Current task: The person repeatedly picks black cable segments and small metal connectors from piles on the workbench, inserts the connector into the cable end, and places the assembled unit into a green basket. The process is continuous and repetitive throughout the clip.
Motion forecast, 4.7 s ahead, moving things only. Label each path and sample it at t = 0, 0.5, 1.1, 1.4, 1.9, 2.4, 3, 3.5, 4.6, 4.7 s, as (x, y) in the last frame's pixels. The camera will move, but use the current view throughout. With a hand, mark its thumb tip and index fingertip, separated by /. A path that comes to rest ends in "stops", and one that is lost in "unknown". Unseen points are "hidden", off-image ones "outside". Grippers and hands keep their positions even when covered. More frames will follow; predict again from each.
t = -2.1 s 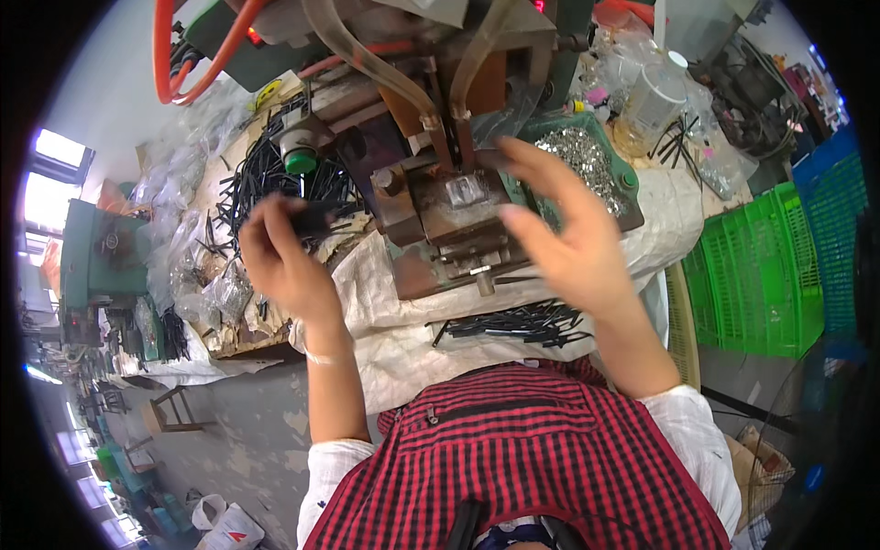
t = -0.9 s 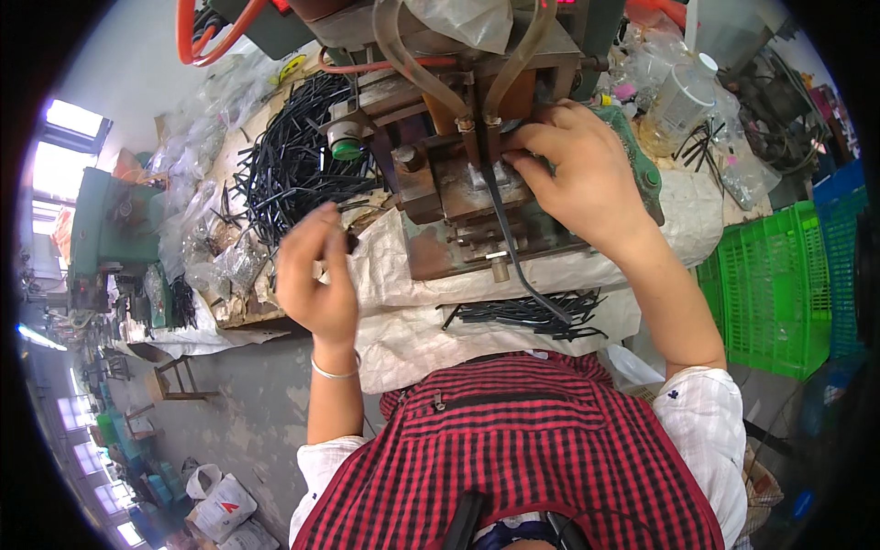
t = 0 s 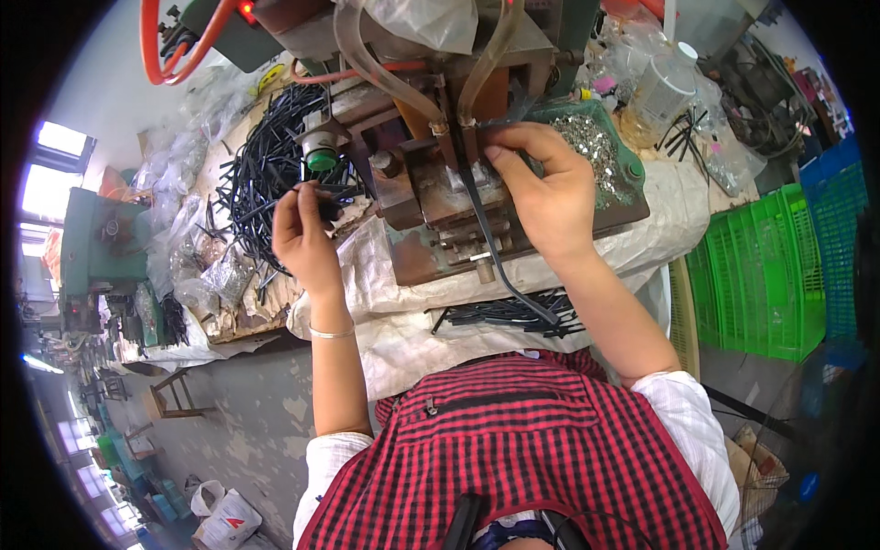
black plastic strip: (319, 194) (284, 239) (246, 173) (499, 257) (497, 254) (492, 251) (492, 251) hidden hidden hidden
black plastic strip: hidden hidden hidden hidden hidden hidden (297, 180) (409, 270) (496, 250) (496, 250)
left hand: (304, 191)/(313, 188) (288, 235)/(300, 224) (298, 156)/(292, 153) (502, 239)/(499, 232) (494, 259)/(496, 247) (321, 362)/(337, 349) (297, 190)/(293, 182) (427, 256)/(416, 242) (226, 259)/(223, 254) (259, 253)/(255, 250)
right hand: (494, 152)/(493, 139) (548, 133)/(545, 124) (472, 179)/(477, 112) (587, 172)/(598, 162) (566, 143)/(565, 130) (582, 142)/(580, 131) (504, 150)/(505, 132) (475, 165)/(492, 116) (587, 142)/(585, 131) (573, 139)/(571, 127)

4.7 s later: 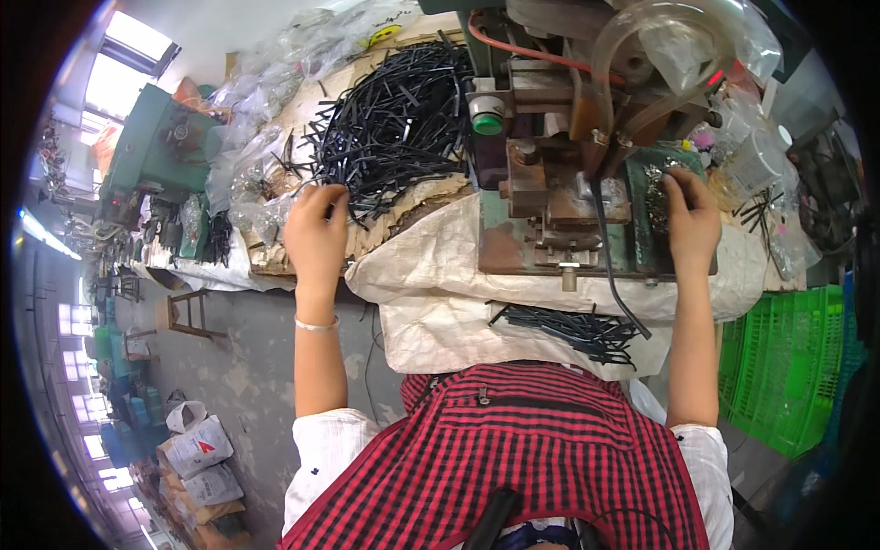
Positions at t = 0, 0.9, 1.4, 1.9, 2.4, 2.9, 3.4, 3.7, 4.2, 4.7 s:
black plastic strip: hidden (432, 166) (602, 272) (603, 262) (601, 265) (601, 265) hidden hidden hidden hidden
black plastic strip: hidden hidden hidden hidden hidden (420, 151) (412, 103) (579, 244) (431, 124) (603, 261)
left hand: (341, 199)/(338, 195) (437, 170)/(432, 168) (604, 262)/(604, 259) (589, 274)/(603, 258) (349, 216)/(359, 200) (416, 154)/(416, 144) (437, 101)/(443, 98) (563, 256)/(571, 243) (449, 121)/(459, 116) (597, 266)/(609, 257)
right hand: (669, 181)/(670, 170) (602, 175)/(620, 145) (656, 202)/(667, 182) (659, 200)/(664, 185) (667, 194)/(674, 190) (650, 184)/(646, 172) (592, 179)/(605, 137) (611, 206)/(614, 135) (626, 152)/(601, 129) (693, 200)/(695, 197)

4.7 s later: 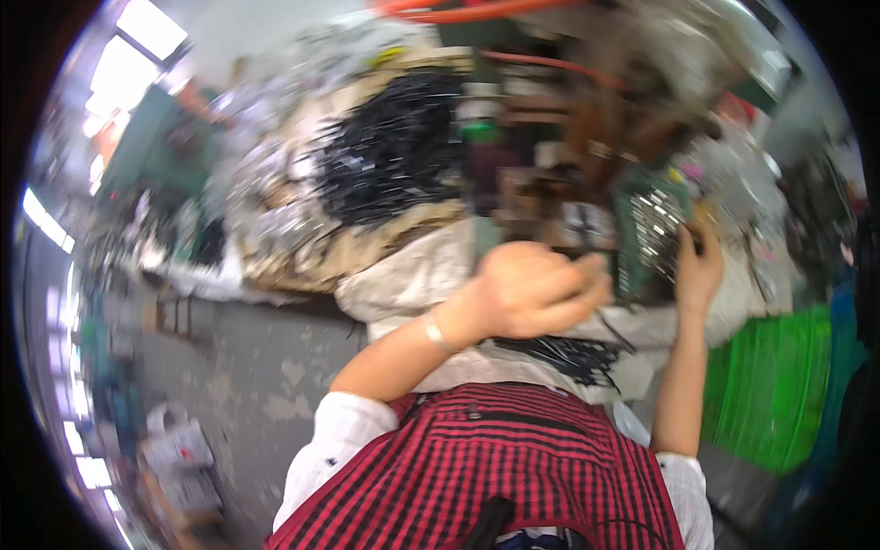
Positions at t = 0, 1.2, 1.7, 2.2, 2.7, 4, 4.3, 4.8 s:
black plastic strip: hidden (348, 205) (416, 196) (592, 282) hidden hidden hidden hidden
black plastic strip: hidden hidden hidden hidden hidden (432, 201) (553, 267) (586, 289)
left hand: (586, 291)/(598, 283) (352, 219)/(346, 204) (430, 199)/(424, 204) (595, 295)/(595, 293) (536, 284)/(529, 272) (423, 191)/(419, 197) (560, 284)/(556, 268) (590, 287)/(596, 280)
right hand: (682, 232)/(684, 229) (699, 271)/(700, 261) (596, 209)/(613, 186) (646, 232)/(655, 213) (665, 214)/(674, 201) (595, 206)/(621, 178) (600, 247)/(619, 186) (636, 236)/(640, 221)

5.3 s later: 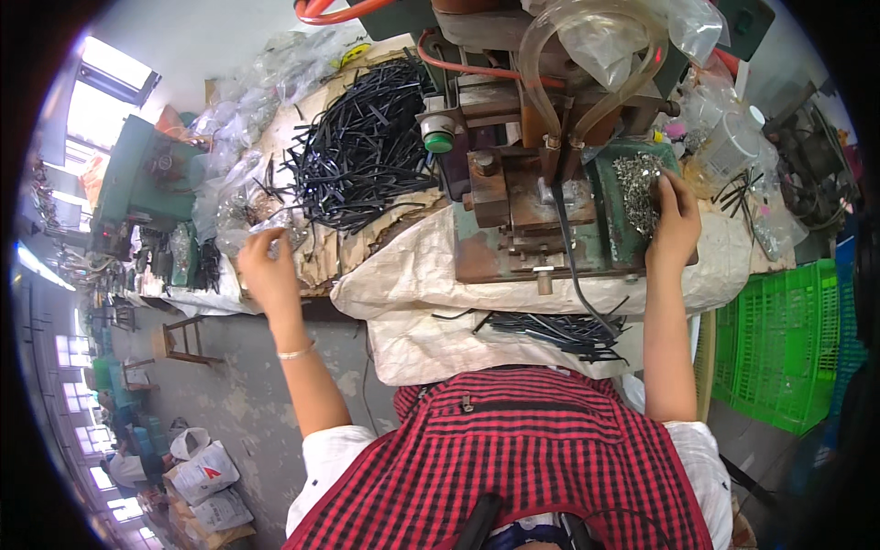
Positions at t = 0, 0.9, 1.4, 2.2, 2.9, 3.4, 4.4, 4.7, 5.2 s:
black plastic strip: hidden (399, 187) (578, 266) (575, 262) (575, 262) hidden hidden hidden hidden
black plastic strip: hidden hidden hidden hidden (399, 157) (383, 131) (575, 263) stops
left hand: (284, 237)/(280, 233) (406, 188)/(405, 190) (582, 263)/(585, 256) (358, 204)/(358, 202) (403, 168)/(397, 158) (424, 145)/(405, 137) (383, 181)/(384, 174) (403, 187)/(405, 180) (397, 180)/(382, 159)
right hand: (659, 181)/(659, 172) (575, 177)/(587, 150) (637, 201)/(646, 184) (648, 176)/(649, 171) (607, 175)/(608, 169) (567, 180)/(586, 140) (656, 195)/(659, 189) (666, 210)/(670, 199) (580, 181)/(588, 164)

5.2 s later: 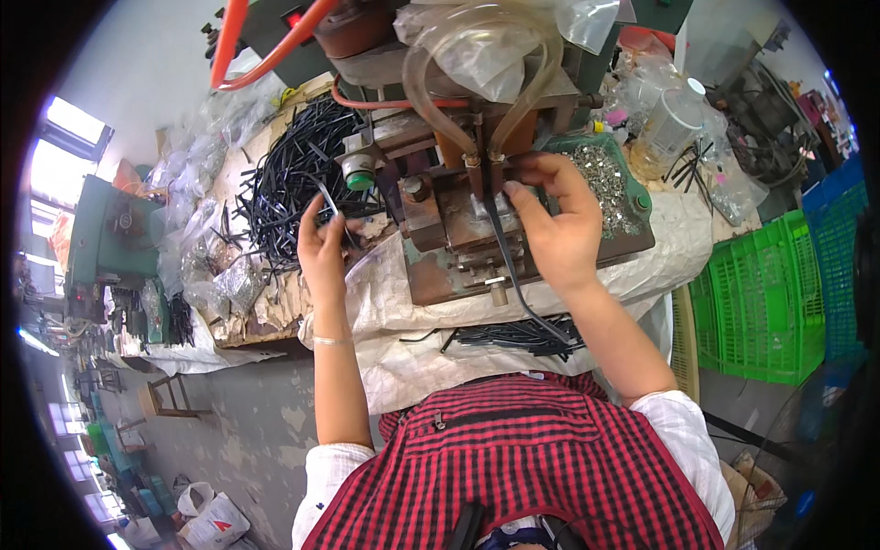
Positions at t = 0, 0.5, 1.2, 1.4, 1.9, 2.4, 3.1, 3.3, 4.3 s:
black plastic strip: (331, 206) (289, 289) (511, 274) (512, 271) (512, 271) (512, 271) hidden hidden hidden
black plastic strip: hidden hidden hidden hidden (366, 178) (325, 213) (511, 271) (512, 270) (513, 264)
left hand: (338, 214)/(323, 195) (306, 267)/(318, 260) (500, 275)/(503, 270) (337, 253)/(330, 248) (370, 188)/(359, 172) (322, 220)/(322, 218) (515, 297)/(521, 290) (482, 294)/(478, 279) (513, 297)/(524, 292)
right hand: (512, 186)/(517, 167) (504, 202)/(512, 152) (553, 159)/(558, 147) (603, 182)/(607, 176) (605, 178)/(607, 168) (508, 186)/(524, 152) (595, 190)/(599, 169) (558, 193)/(557, 169) (595, 197)/(602, 185)

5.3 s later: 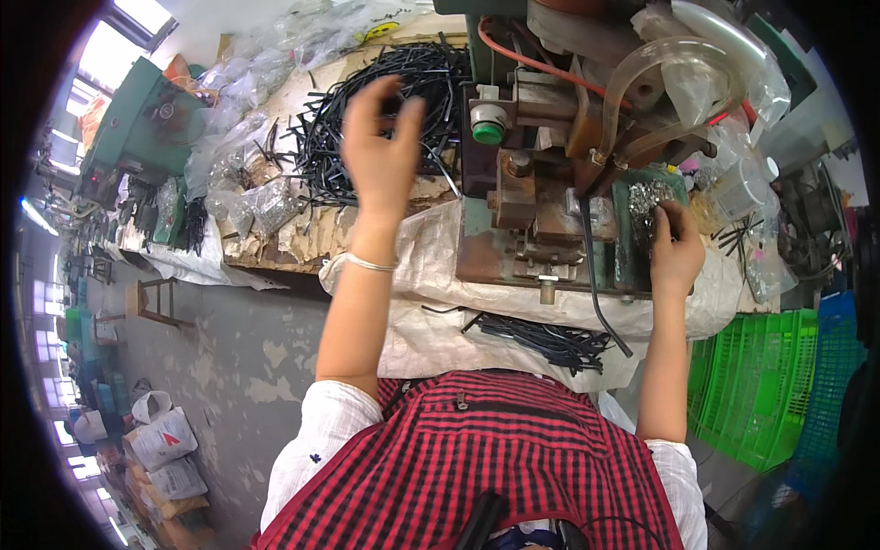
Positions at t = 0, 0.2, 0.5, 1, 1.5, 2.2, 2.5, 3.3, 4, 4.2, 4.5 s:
black plastic strip: hidden hidden (418, 163) (474, 202) (578, 283) (612, 278) (612, 278) (612, 278) hidden hidden hidden
black plastic strip: hidden hidden hidden hidden hidden hidden hidden (437, 151) (587, 276) (593, 279) (597, 275)
left hand: (417, 104)/(397, 81) (431, 142)/(410, 141) (415, 165)/(406, 168) (441, 113)/(439, 111) (584, 283)/(593, 279) (476, 243)/(472, 226) (462, 129)/(434, 98) (440, 162)/(442, 160) (594, 279)/(598, 273) (597, 279)/(597, 274) (587, 291)/(591, 277)
right hand: (662, 213)/(664, 207) (666, 222)/(667, 216) (647, 221)/(647, 205) (589, 183)/(601, 144) (660, 236)/(669, 230) (674, 232)/(672, 224) (664, 213)/(666, 202) (635, 186)/(653, 165) (653, 231)/(660, 233) (671, 221)/(674, 221) (673, 215)/(674, 209)

